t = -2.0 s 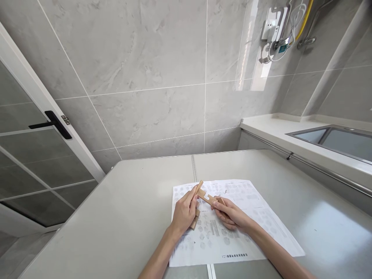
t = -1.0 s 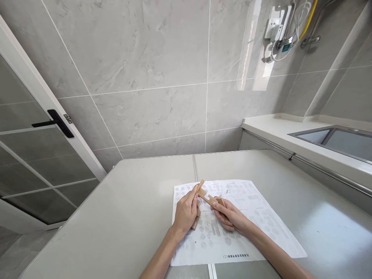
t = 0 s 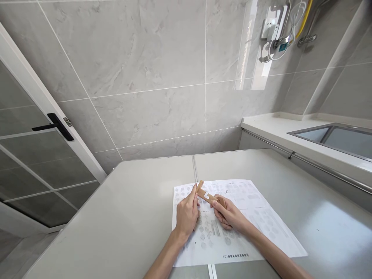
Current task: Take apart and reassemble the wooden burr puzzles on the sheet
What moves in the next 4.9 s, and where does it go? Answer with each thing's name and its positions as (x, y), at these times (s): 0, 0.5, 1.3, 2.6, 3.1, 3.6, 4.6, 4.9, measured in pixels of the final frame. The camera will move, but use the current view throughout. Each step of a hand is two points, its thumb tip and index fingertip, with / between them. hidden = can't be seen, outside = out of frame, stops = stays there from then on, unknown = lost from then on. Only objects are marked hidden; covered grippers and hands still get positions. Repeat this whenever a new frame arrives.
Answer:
left hand: (196, 197)/(197, 184) (195, 198)/(199, 185) (195, 196)/(198, 184) (200, 199)/(201, 186) (200, 200)/(202, 186) (201, 200)/(205, 187) (196, 190)/(202, 198) (192, 188)/(197, 193)
right hand: (213, 200)/(215, 208) (212, 200)/(214, 208) (210, 199)/(213, 208) (210, 200)/(214, 209) (211, 200)/(214, 209) (210, 200)/(215, 209) (210, 202)/(213, 210) (217, 193)/(212, 203)

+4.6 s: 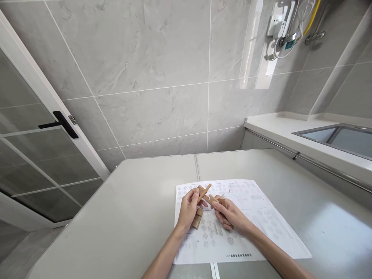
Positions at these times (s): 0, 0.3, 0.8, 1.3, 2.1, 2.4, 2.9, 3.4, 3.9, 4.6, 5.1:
dark wooden cross burr puzzle: (205, 192) (199, 192) (201, 193) (202, 193) (208, 208) (208, 208) (206, 206) (207, 207) stops
dark notched wooden slat: (208, 198) (203, 199) (203, 202) (203, 202) (209, 217) (209, 218) (205, 215) (207, 218) hidden hidden hidden
dark notched wooden slat: hidden (221, 203) (227, 206) (218, 192) (216, 202) (215, 205) (212, 201) (211, 204) (210, 207) stops
left hand: (199, 189)/(205, 197) (194, 186)/(200, 192) (196, 187)/(201, 193) (197, 188)/(199, 196) (206, 194)/(206, 205) stops
right hand: (213, 201)/(215, 209) (220, 192)/(215, 202) (221, 189)/(221, 201) (219, 191)/(214, 194) (219, 201)/(213, 205) (218, 201)/(212, 206) (217, 199)/(214, 205) (214, 202)/(211, 207) stops

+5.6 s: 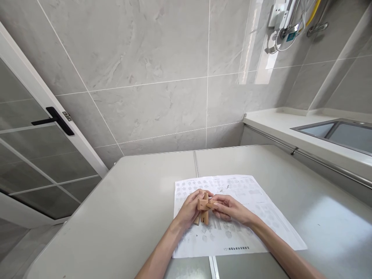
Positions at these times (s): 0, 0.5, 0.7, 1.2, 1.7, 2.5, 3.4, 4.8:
dark wooden cross burr puzzle: (205, 206) (206, 212) (208, 211) (231, 177) (243, 176) (244, 179) stops
left hand: (205, 191)/(213, 197) (207, 194)/(215, 199) (207, 193)/(215, 199) (187, 185)/(189, 186) (191, 187)/(194, 188) (197, 192)/(197, 191) (194, 192)/(193, 193) (188, 183)/(190, 183)
right hand: (212, 204)/(209, 210) (211, 211)/(214, 219) (214, 211)/(218, 220) (231, 179)/(234, 185) (241, 176)/(244, 182) (207, 214)/(205, 205) (206, 208)/(204, 208) (203, 211)/(197, 210)

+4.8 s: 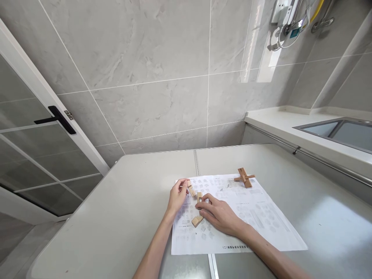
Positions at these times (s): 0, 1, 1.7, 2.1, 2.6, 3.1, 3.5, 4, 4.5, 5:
light wooden burr puzzle piece: (191, 191) (192, 186) (201, 189) (203, 191) (203, 194) (204, 194) (204, 194) (204, 195) (206, 194) (209, 193)
light wooden burr puzzle piece: (199, 198) (208, 194) (205, 193) (203, 193) (206, 195) (207, 194) (208, 194) (207, 193) stops
left hand: (188, 181)/(190, 182) (193, 192)/(191, 180) (203, 197)/(200, 181) (205, 198)/(202, 180) (203, 189)/(204, 184) (203, 189)/(205, 184) (203, 189)/(205, 185) (204, 189)/(207, 187) (204, 189)/(207, 187) (214, 207)/(208, 187)
right hand: (203, 210)/(197, 208) (211, 197)/(209, 195) (211, 196)/(208, 193) (210, 197)/(208, 195) (210, 198)/(208, 195) (210, 198)/(209, 195) (210, 197)/(209, 194) (213, 195)/(210, 193) (212, 195)/(211, 193) (213, 193)/(211, 190)

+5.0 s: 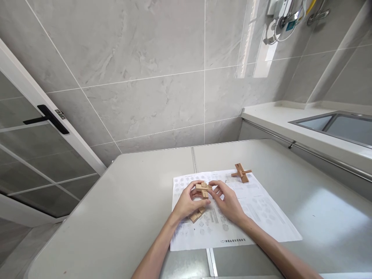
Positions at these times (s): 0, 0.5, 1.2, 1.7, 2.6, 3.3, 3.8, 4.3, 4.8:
light wooden burr puzzle piece: (205, 191) (204, 192) (194, 182) (195, 182) (203, 189) (206, 193) stops
light wooden burr puzzle piece: (202, 188) (202, 188) (192, 180) (194, 180) (200, 185) hidden hidden hidden hidden
light wooden burr puzzle piece: (198, 214) (198, 214) (199, 213) (211, 184) (210, 188) (210, 192) (209, 195) (208, 193) hidden
left hand: (211, 203)/(205, 184) (211, 205)/(205, 184) (201, 188)/(192, 175) (202, 189)/(193, 174) (211, 197)/(202, 179) (213, 206)/(208, 185) stops
right hand: (210, 190)/(209, 186) (210, 190)/(209, 187) (202, 215)/(201, 211) (213, 185)/(214, 188) (213, 186)/(204, 186) (212, 190)/(208, 191) (213, 194)/(210, 190) (212, 190)/(208, 189) (211, 189)/(212, 198)

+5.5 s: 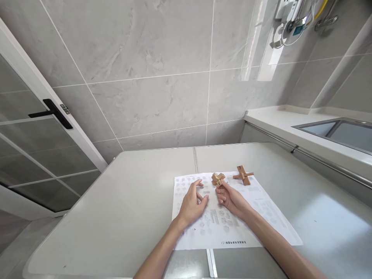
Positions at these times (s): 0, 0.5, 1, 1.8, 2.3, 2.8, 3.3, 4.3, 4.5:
light wooden burr puzzle piece: (218, 180) (231, 177) stops
left hand: (207, 197)/(203, 181) (208, 200)/(211, 194) (208, 200)/(212, 202) stops
right hand: (219, 180)/(219, 187) (226, 177)/(226, 181) (210, 192)/(212, 198) (210, 193)/(212, 198) (210, 193)/(212, 198) (210, 193)/(212, 199) (210, 193)/(212, 199) (243, 173)/(242, 180) (242, 173)/(242, 178)

